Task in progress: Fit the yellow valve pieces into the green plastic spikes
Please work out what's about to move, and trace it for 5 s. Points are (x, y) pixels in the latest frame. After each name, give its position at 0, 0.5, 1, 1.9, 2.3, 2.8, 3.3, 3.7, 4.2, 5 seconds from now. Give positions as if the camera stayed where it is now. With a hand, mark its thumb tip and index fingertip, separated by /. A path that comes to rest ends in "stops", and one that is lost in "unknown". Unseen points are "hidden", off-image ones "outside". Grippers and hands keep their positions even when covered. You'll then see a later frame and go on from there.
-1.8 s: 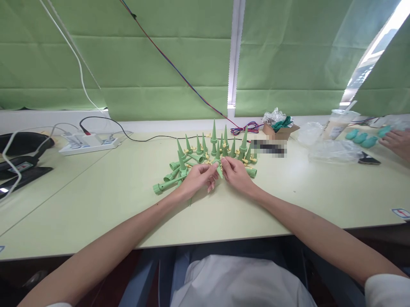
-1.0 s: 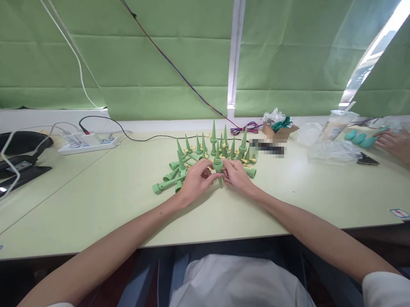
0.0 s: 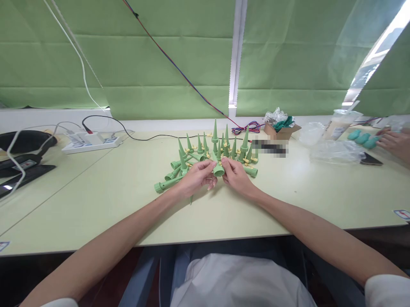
green plastic spike: (219, 166) (218, 169) (217, 162) (218, 157) (217, 158) (213, 165) (210, 166) (210, 166) (211, 167) (211, 173)
yellow valve piece: (223, 163) (221, 165) (220, 167) (217, 172) (217, 172) hidden hidden hidden hidden hidden
left hand: (220, 163)/(218, 171) (222, 168)/(216, 177) (222, 163)/(220, 166) (220, 164)/(218, 176) (221, 164)/(218, 175) (217, 171)/(213, 173) (215, 166)/(212, 169) (216, 166)/(210, 172) (218, 166)/(211, 171) (213, 159)/(210, 165)
right hand: (222, 159)/(225, 172) (222, 161)/(227, 173) (219, 160)/(229, 172) (211, 172)/(227, 178) (210, 172)/(226, 178) (222, 163)/(220, 164) (227, 166)/(219, 160) (227, 167)/(218, 162) (227, 170)/(218, 166) (221, 162)/(219, 160)

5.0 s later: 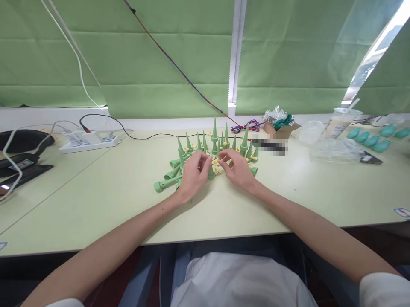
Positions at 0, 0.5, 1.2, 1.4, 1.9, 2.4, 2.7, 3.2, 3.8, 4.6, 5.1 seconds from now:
green plastic spike: (211, 171) (211, 171) (211, 172) (211, 172) (210, 164) (206, 162) (207, 162) (208, 162) (208, 162) (208, 161) (205, 159)
yellow valve piece: (217, 157) (214, 158) (214, 159) (216, 159) (228, 152) (223, 157) (222, 158) (218, 160) (217, 159) (215, 160) (214, 162)
left hand: (212, 157)/(209, 164) (212, 158)/(213, 163) (212, 159)/(211, 166) (211, 158)/(210, 162) (216, 167)/(213, 167) (213, 162)/(211, 165) (215, 162)/(212, 166) (217, 163)/(215, 167) (217, 162)/(215, 166) (217, 162)/(215, 167) (213, 159)/(211, 163)
right hand: (220, 161)/(218, 158) (219, 162)/(216, 161) (216, 163)/(217, 160) (218, 160)/(218, 163) (229, 152)/(229, 159) (223, 157)/(227, 165) (223, 158)/(226, 166) (219, 161)/(221, 169) (219, 158)/(224, 170) (217, 159)/(227, 176) (216, 162)/(218, 166)

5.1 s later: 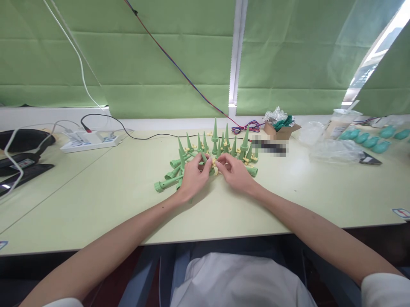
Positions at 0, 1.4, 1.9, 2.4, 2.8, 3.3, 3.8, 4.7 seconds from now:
green plastic spike: (205, 159) (206, 162) (204, 161) (205, 161) (210, 162) (207, 158) (205, 158) (206, 133)
left hand: (214, 159)/(211, 163) (215, 162)/(212, 166) (213, 161)/(211, 162) (214, 162)/(211, 166) (217, 164)/(214, 167) (214, 162)/(213, 160) (206, 154)/(207, 152) (205, 122)/(206, 123)
right hand: (217, 162)/(218, 166) (217, 164)/(225, 172) (216, 164)/(220, 171) (217, 167)/(221, 172) (217, 164)/(225, 174) (220, 157)/(227, 172) (211, 172)/(221, 182) (208, 177)/(218, 186)

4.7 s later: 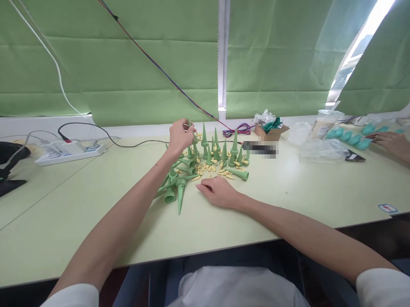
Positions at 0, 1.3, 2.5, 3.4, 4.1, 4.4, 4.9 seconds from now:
green plastic spike: hidden hidden (202, 165) (201, 175) (202, 173) (202, 173) (203, 180)
right hand: (198, 185)/(209, 194) (198, 188)/(210, 195) (204, 172)/(208, 162) (211, 179)/(206, 173) (214, 173)/(214, 177) (213, 167)/(213, 169) (211, 165)/(212, 166)

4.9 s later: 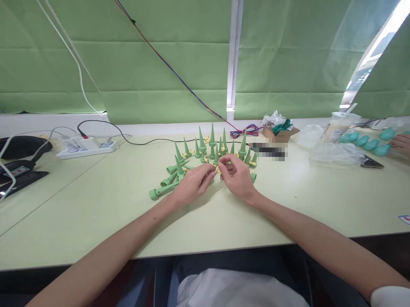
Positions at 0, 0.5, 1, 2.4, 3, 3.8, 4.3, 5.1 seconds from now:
green plastic spike: (211, 179) (210, 177) (210, 175) (209, 167) (210, 168) (216, 168) (218, 175) (216, 166)
yellow valve piece: (218, 167) (219, 159) (217, 163) (216, 166) (216, 167) (221, 164) stops
left hand: (214, 173)/(214, 177) (209, 167)/(208, 175) (209, 165)/(207, 164) (214, 167)/(207, 172) (213, 171)/(212, 171) (214, 163)/(211, 179) (218, 173)/(211, 180) (212, 163)/(210, 174)
right hand: (219, 164)/(220, 165) (221, 162)/(219, 163) (218, 164)/(217, 169) (217, 165)/(220, 172) (217, 166)/(223, 175) (222, 159)/(226, 169) stops

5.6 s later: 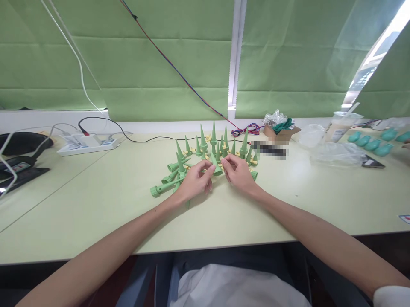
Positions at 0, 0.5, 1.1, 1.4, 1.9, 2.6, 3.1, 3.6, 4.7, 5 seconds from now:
left hand: (218, 167)/(215, 172) (216, 172)/(217, 169) (216, 163)/(213, 176) (216, 162)/(217, 177) (222, 174)/(215, 174) (218, 170)/(213, 169) (211, 158)/(215, 178) (216, 163)/(216, 174) (217, 168)/(215, 164) (213, 159)/(212, 177)

